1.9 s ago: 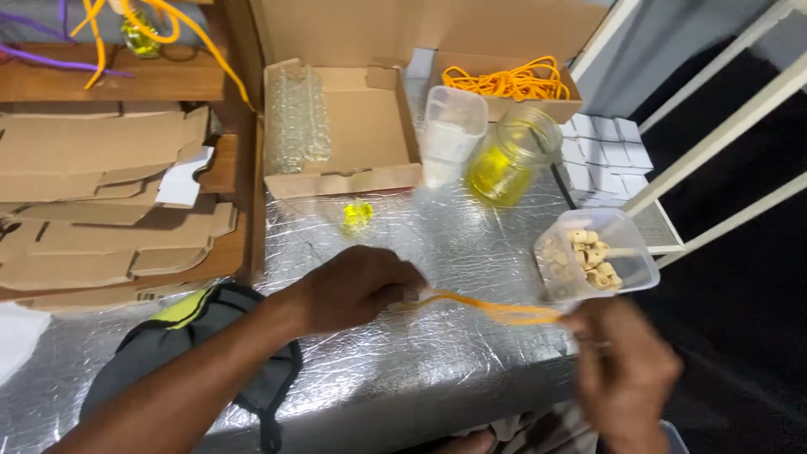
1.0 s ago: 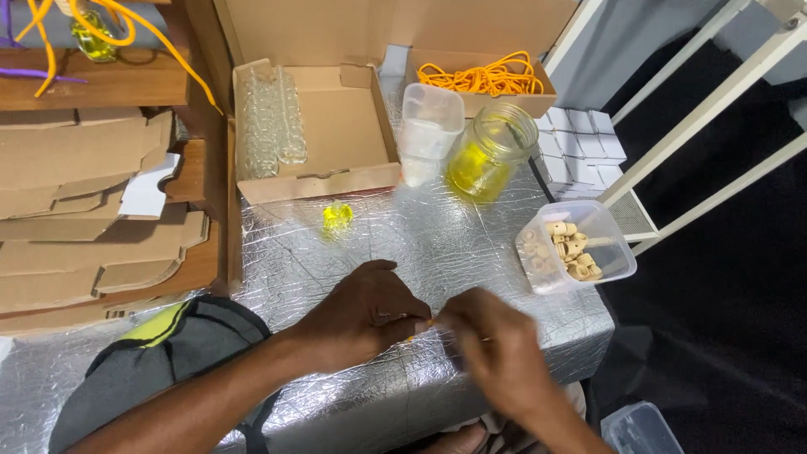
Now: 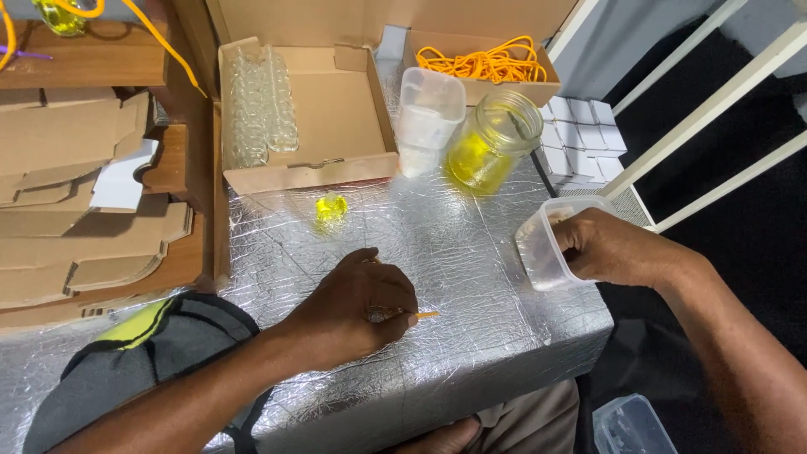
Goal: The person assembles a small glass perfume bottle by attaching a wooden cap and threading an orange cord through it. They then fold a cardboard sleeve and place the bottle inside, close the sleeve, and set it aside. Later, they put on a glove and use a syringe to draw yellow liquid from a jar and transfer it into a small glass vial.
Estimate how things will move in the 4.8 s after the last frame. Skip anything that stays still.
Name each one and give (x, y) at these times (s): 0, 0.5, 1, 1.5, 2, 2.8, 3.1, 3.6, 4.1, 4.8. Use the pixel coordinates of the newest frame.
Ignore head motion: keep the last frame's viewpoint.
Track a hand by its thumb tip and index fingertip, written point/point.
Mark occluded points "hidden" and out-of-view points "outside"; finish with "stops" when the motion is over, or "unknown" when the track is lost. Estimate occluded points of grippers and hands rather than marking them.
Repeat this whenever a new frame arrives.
left hand: (412, 323)/(415, 330) (412, 320)/(411, 329) (411, 320)/(413, 326) (410, 320)/(408, 329) (407, 316)/(405, 328) (406, 315)/(404, 327) (407, 314)/(404, 329) (407, 311)/(394, 328) (405, 312)/(403, 326) (402, 311)/(401, 323)
right hand: (538, 288)/(526, 282) (578, 239)/(564, 238) (610, 221)/(605, 204) (614, 249)/(594, 240) (586, 259)/(584, 250) (574, 277)/(584, 277) (589, 250)/(586, 258) (636, 202)/(630, 181) (562, 254)/(544, 238) (536, 258)/(522, 245)

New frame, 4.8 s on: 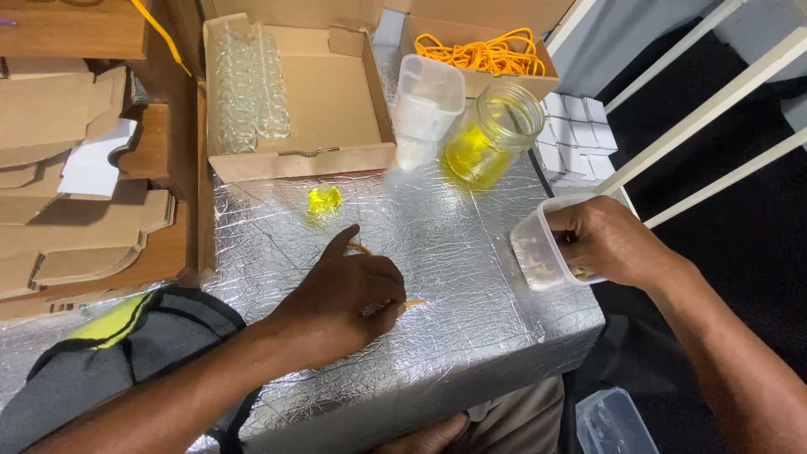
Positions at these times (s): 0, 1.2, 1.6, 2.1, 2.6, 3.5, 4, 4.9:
left hand: (398, 309)/(397, 321) (398, 311)/(392, 332) (397, 312)/(393, 328) (398, 315)/(392, 330) (395, 313)/(388, 327) stops
right hand: (533, 255)/(519, 242) (555, 249)/(538, 242) (547, 238)/(566, 242) (542, 240)/(560, 241) (551, 240)/(543, 236) (600, 225)/(596, 205) (565, 257)/(558, 243) (755, 207)/(725, 223)

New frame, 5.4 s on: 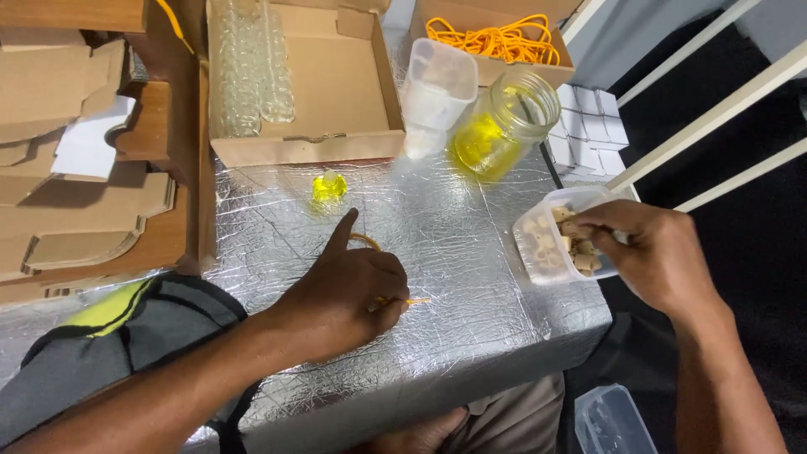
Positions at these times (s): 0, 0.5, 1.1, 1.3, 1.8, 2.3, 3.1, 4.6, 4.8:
small wooden bead: hidden hidden hidden hidden hidden (566, 221) hidden (334, 167) (329, 177)
right hand: (591, 233)/(574, 222) (561, 243)/(548, 241) (567, 239)/(550, 241) (555, 238)/(538, 234) (582, 228)/(573, 216) (568, 237)/(572, 223) (607, 237)/(594, 212) (388, 181)/(360, 165) (373, 186)/(334, 168)

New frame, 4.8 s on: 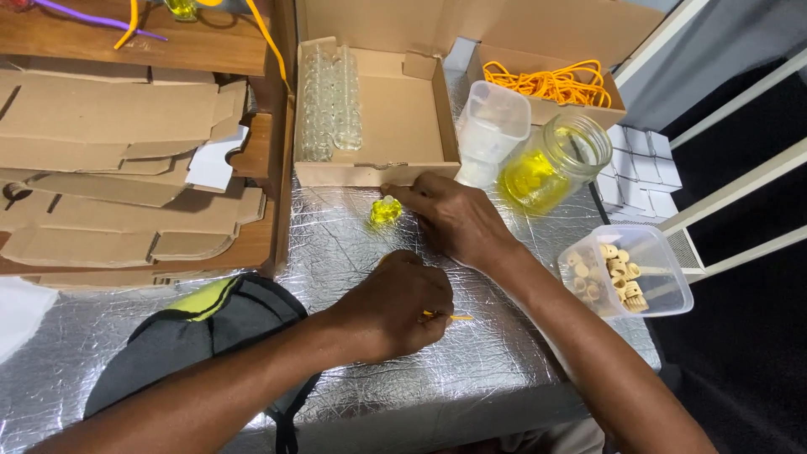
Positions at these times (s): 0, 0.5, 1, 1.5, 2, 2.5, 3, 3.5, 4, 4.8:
orange cord: (456, 318) (446, 291) (458, 334) (453, 305) (451, 301) (452, 302) (449, 297) (455, 272) (445, 249) (442, 254)
small wooden bead: (388, 199) (445, 213) (532, 233) (532, 233) (532, 233) (532, 233) (532, 233) (465, 255) (457, 236) (439, 244)
left hand: (441, 319)/(436, 332) (436, 293)/(432, 308) (441, 328)/(425, 341) (436, 306)/(416, 327) (431, 304)/(423, 325) (431, 309)/(423, 323) (437, 304)/(426, 315) (442, 280)/(451, 282) (429, 259)/(439, 263) (425, 264)/(436, 268)
right hand: (425, 210)/(392, 192) (458, 195)/(448, 188) (439, 212)/(415, 191) (549, 208)/(523, 205) (567, 237)/(593, 234) (584, 216)/(573, 222) (548, 287)/(534, 268) (461, 251)/(455, 241) (474, 241)/(463, 229) (460, 249)/(455, 237)

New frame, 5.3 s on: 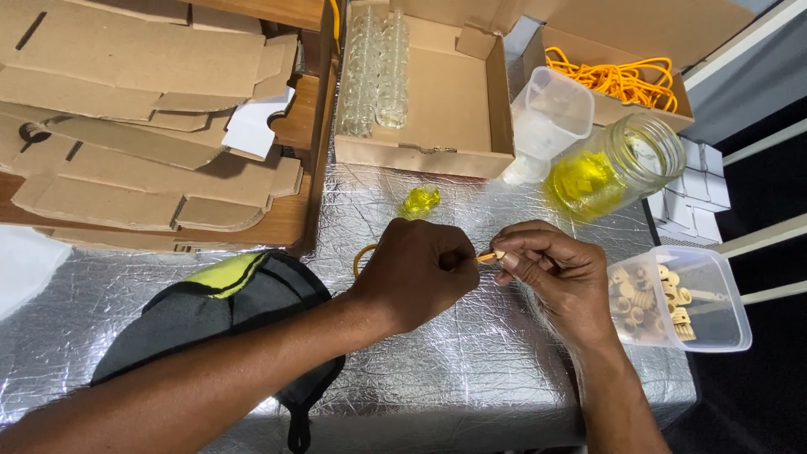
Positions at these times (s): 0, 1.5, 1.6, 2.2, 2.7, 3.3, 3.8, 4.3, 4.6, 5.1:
orange cord: (485, 257) (583, 283) (602, 291) (529, 285) (499, 211) (524, 239) (529, 234) (535, 245) (545, 281) (531, 272)
wooden bottle cap: hidden hidden (500, 304) (485, 256) (474, 222) (482, 223) (480, 224) (484, 240) (509, 213) (483, 193)
small wooden bead: (499, 255) (525, 300) (525, 304) (514, 251) (507, 218) (521, 233) (520, 230) hidden hidden hidden
left hand: (466, 263)/(475, 272) (511, 285)/(509, 279) (507, 288)/(511, 283) (501, 272)/(501, 274) (479, 237)/(486, 213) (488, 240)/(495, 215) (475, 228)/(488, 219) (481, 247)/(497, 235) (433, 139)/(421, 130) (436, 209)/(433, 190)
right hand: (504, 258)/(499, 244) (722, 262)/(715, 258) outside/(798, 264) (592, 259)/(593, 215) (497, 212)/(484, 206) (506, 240)/(501, 226) (503, 230)/(498, 223) (485, 243)/(486, 221) (510, 221)/(510, 197) (483, 203)/(474, 171)

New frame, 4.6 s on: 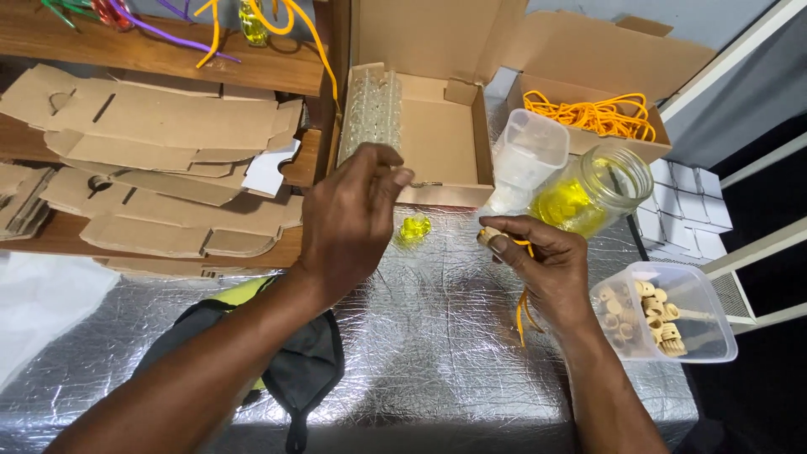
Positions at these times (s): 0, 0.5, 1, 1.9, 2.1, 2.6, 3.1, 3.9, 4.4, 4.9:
orange cord: (525, 296) (508, 286) (503, 277) (496, 302) (490, 298) (483, 245) (487, 248) (477, 242) (479, 229) (468, 210)
wooden bottle cap: (489, 236) (462, 219) (458, 216) (456, 236) (460, 233) (452, 221) (454, 228) (459, 237) (461, 230) (461, 229)
small glass bottle of yellow perfume: (414, 230) (421, 221) (434, 231) (435, 243) (435, 236) (433, 232) (430, 232) (435, 241) stops
left hand: (410, 175)/(402, 168) (427, 235)/(425, 219) (439, 242)/(450, 228) (434, 254)/(448, 243) (430, 247)/(445, 235) (432, 241)/(444, 232) (431, 243)/(438, 237) (426, 250)/(442, 241) (430, 245)/(446, 233) (439, 245)/(457, 225)
right hand: (490, 242)/(489, 221) (462, 227)/(453, 200) (464, 217)/(449, 197) (460, 233)/(462, 238) (454, 248)/(455, 206) (464, 226)/(440, 195) (456, 234)/(441, 211) (463, 238)/(465, 237) (454, 246)/(461, 175) (477, 217)/(459, 183)

